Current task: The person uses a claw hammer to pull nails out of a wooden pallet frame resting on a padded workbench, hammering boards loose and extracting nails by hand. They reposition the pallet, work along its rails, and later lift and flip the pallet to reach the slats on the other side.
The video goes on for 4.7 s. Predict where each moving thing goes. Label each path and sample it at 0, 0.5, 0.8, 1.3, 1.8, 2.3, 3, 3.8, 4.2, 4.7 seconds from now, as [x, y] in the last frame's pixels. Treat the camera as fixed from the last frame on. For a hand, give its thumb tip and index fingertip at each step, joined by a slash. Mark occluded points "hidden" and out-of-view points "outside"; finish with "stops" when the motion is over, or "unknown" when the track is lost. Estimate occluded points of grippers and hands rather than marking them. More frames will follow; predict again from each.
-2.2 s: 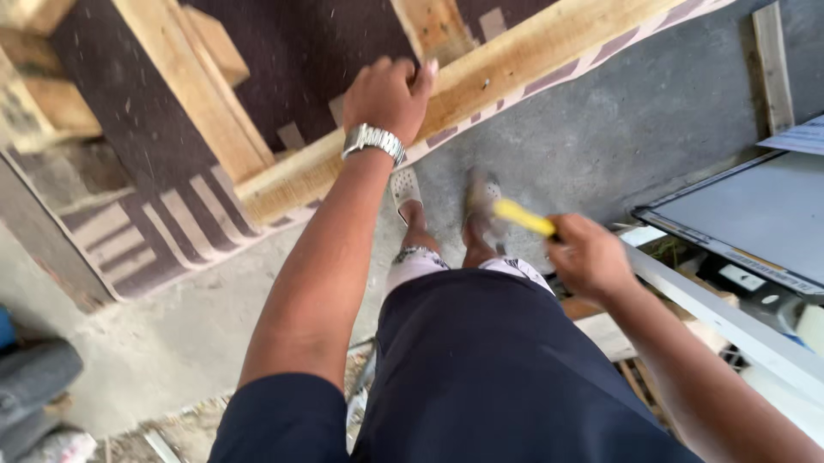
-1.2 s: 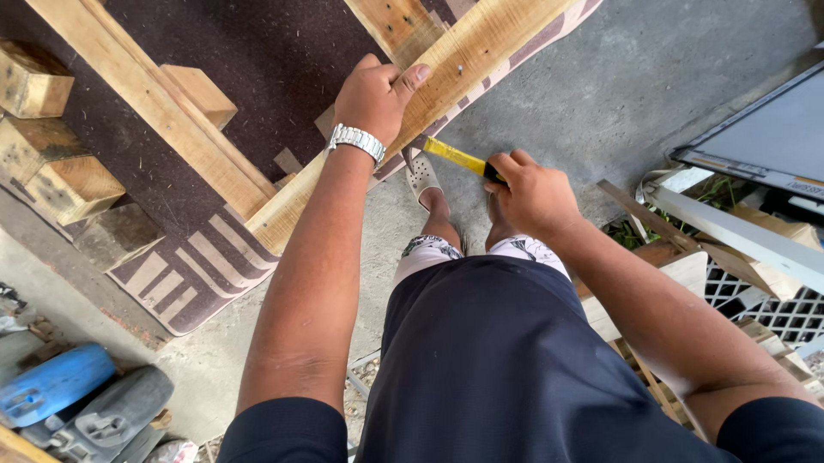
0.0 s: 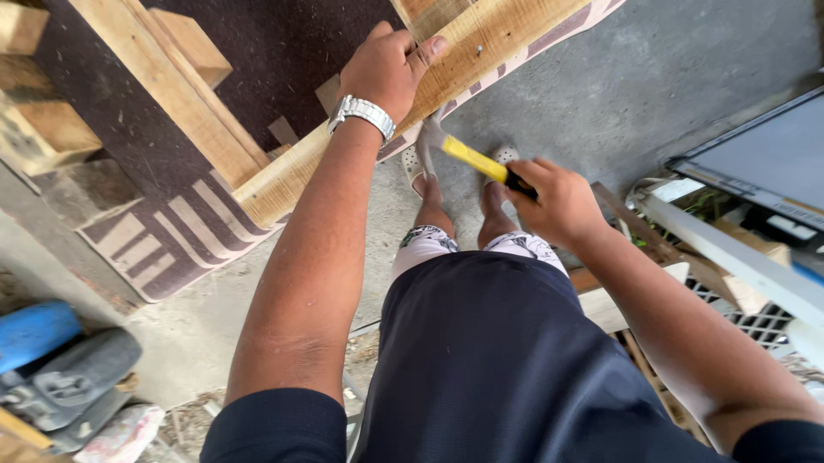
claw hammer with yellow and black handle: [474, 159] [682, 81] [558, 77] [625, 25] outside [543, 80] [600, 168] [607, 195] [616, 235] [585, 221]
small bunch of nails: hidden hidden hidden hidden hidden hidden [376, 207] [403, 230] [419, 221] [400, 199]
left hand: [445, 44]/[407, 66] [404, 17]/[390, 33] [400, 13]/[391, 21] [398, 9]/[390, 22] [392, 8]/[388, 23] [394, 7]/[385, 26] [357, 182]/[368, 188] [398, 212]/[409, 217] [417, 209]/[432, 201] [403, 178]/[412, 181]
right hand: [508, 197]/[511, 172] [647, 173]/[648, 144] [586, 137]/[603, 134] [631, 104]/[643, 105] [705, 92]/[679, 85] [589, 118]/[593, 118] [612, 197]/[626, 202] [606, 216]/[618, 228] [608, 255]/[621, 250] [577, 242]/[594, 245]

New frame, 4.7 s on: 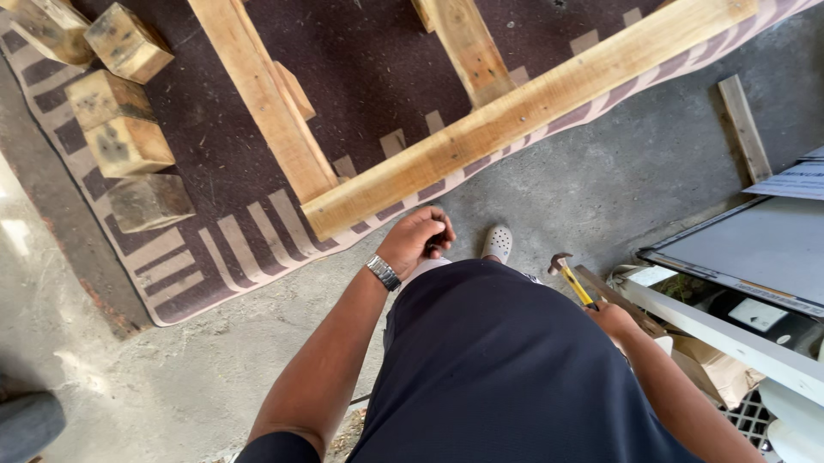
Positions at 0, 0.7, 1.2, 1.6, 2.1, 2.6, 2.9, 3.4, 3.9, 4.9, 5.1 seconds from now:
claw hammer with yellow and black handle: [577, 287] [552, 273] [554, 231] [569, 194] [562, 171] [568, 178] [536, 165] [554, 156] [540, 153] [621, 121] [709, 248]
small bunch of nails: [435, 240] [480, 124] [482, 118] [484, 113] [487, 108] [501, 120] hidden hidden hidden hidden hidden
left hand: [441, 223]/[447, 227] [497, 128]/[496, 124] [500, 115]/[497, 110] [455, 120]/[463, 116] [503, 108]/[504, 102] [505, 122]/[506, 115] [501, 119]/[505, 113] [501, 119]/[500, 103] [478, 176]/[445, 141] [475, 176]/[444, 145] [475, 182]/[443, 141]
right hand: [572, 304]/[585, 310] [549, 303]/[555, 315] [547, 268]/[552, 265] [556, 226]/[566, 222] [550, 211]/[555, 224] [557, 216]/[563, 211] [535, 202]/[546, 206] [547, 203]/[555, 210] [538, 190]/[552, 199] [596, 179]/[599, 187] [592, 183]/[594, 186]

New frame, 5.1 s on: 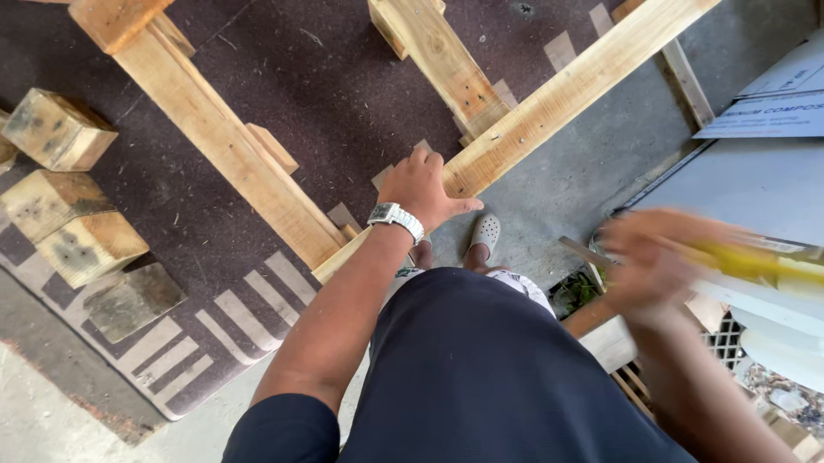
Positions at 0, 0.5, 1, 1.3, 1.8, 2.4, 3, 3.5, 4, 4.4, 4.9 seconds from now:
claw hammer with yellow and black handle: [747, 266] [532, 186] [526, 174] [570, 192] [517, 178] [569, 231] [566, 221] [562, 212] [592, 211] [550, 204] [547, 211]
small bunch of nails: hidden hidden hidden hidden [394, 148] [479, 147] [462, 151] hidden hidden hidden hidden
left hand: [478, 209]/[435, 170] [476, 206]/[436, 168] [478, 198]/[437, 168] [473, 202]/[433, 151] [392, 150]/[398, 138] [492, 149]/[495, 147] [473, 156]/[483, 142] [511, 151]/[515, 148] [512, 156]/[520, 152] [499, 169]/[505, 160] [489, 157]/[495, 155]
right hand: [617, 213]/[613, 210] [541, 214]/[553, 222] [541, 205]/[553, 213] [552, 209]/[557, 210] [518, 207]/[532, 212] [559, 260]/[559, 277] [564, 263]/[560, 266] [562, 256]/[556, 258] [585, 252]/[588, 240] [551, 254]/[555, 246] [554, 259]/[558, 251]

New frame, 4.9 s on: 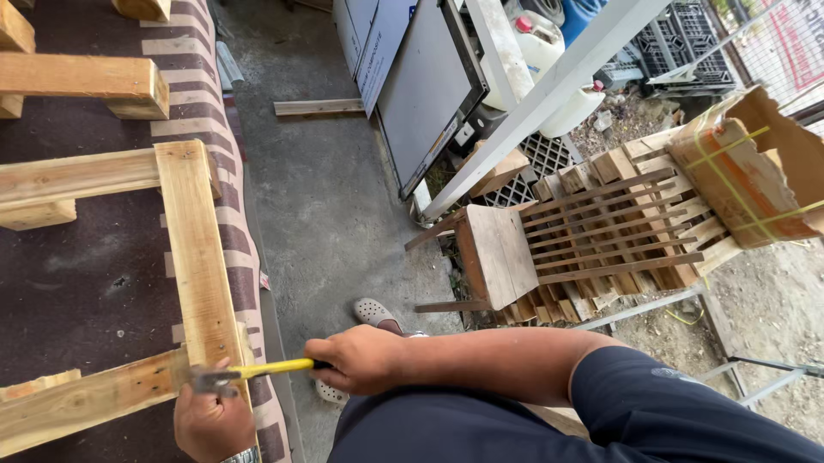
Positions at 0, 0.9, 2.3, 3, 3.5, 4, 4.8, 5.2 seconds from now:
claw hammer with yellow and black handle: [268, 369] [330, 319] [272, 324] [266, 287] [275, 251] [269, 274] [275, 211] [265, 218]
left hand: [223, 370]/[224, 364] [242, 401]/[190, 413] [241, 404]/[192, 440] [172, 440]/[172, 446] [167, 443]/[165, 450] [171, 446]/[170, 453] [171, 447]/[167, 454] [166, 450]/[164, 458]
right hand: [316, 378]/[317, 363] [358, 337]/[362, 328] [286, 294]/[271, 295] [300, 300]/[301, 295] [269, 282]/[289, 284] [282, 314]/[296, 303] [284, 237]/[266, 245] [276, 269]/[264, 267]

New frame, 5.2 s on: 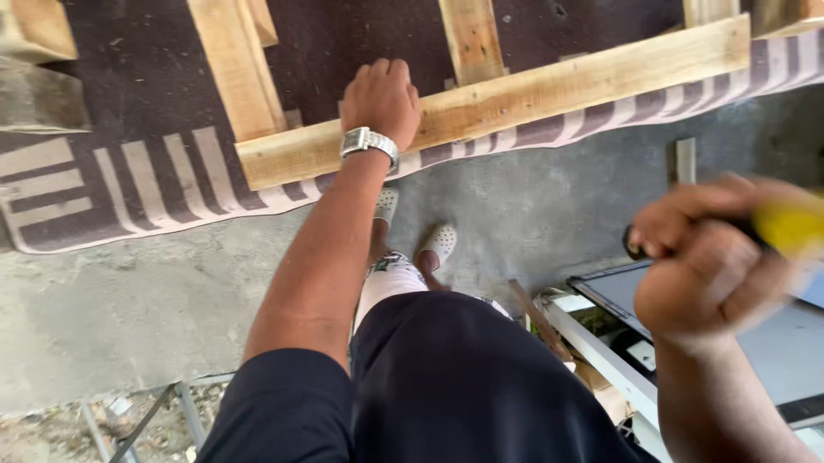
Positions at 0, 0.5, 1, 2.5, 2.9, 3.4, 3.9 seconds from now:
claw hammer with yellow and black handle: [788, 226] [726, 231] [520, 173] [519, 136] [508, 164] [778, 118] [740, 118]
small bunch of nails: hidden hidden hidden hidden hidden [379, 90] [637, 98]
left hand: [409, 84]/[401, 83] [405, 84]/[398, 83] [401, 81]/[396, 83] [408, 88]/[401, 84] [404, 87]/[402, 78] [374, 78]/[378, 56] [638, 81]/[641, 78]
right hand: [685, 229]/[676, 208] [610, 218]/[613, 206] [539, 200]/[550, 202] [527, 177]/[539, 182] [514, 195]/[526, 198] [755, 168]/[758, 183] [738, 155]/[736, 167]

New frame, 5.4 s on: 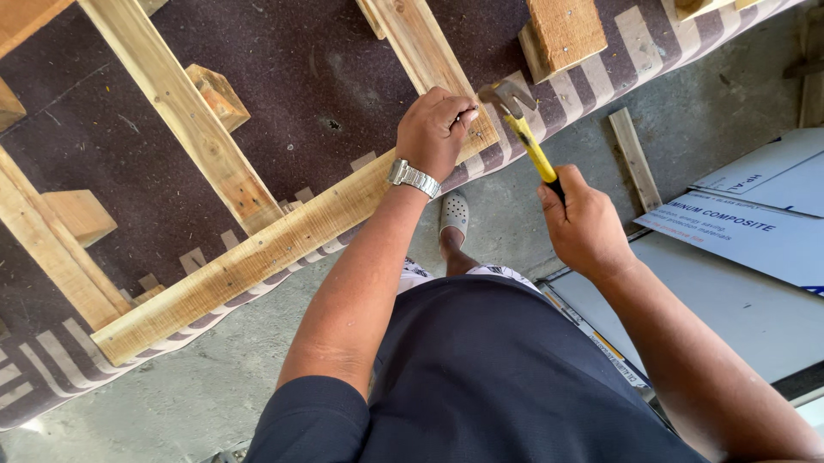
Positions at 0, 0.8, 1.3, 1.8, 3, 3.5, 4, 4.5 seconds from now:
claw hammer with yellow and black handle: [533, 149] [639, 157] [568, 157] [525, 150] [761, 210] [532, 141] [514, 146] [549, 150]
small bunch of nails: [462, 116] hidden hidden hidden hidden hidden [431, 124] hidden
left hand: [473, 110]/[473, 105] [403, 118]/[395, 133] [401, 117]/[397, 131] [391, 128]/[376, 116] [386, 118]/[389, 112] [390, 117]/[392, 111] [431, 125]/[431, 116] [447, 130]/[448, 125]
right hand: [540, 187]/[552, 183] [595, 192]/[597, 182] [587, 181]/[583, 174] [533, 180]/[554, 182] [594, 187]/[599, 172] [549, 162]/[553, 155] [527, 182]/[543, 181] [546, 192]/[553, 185]

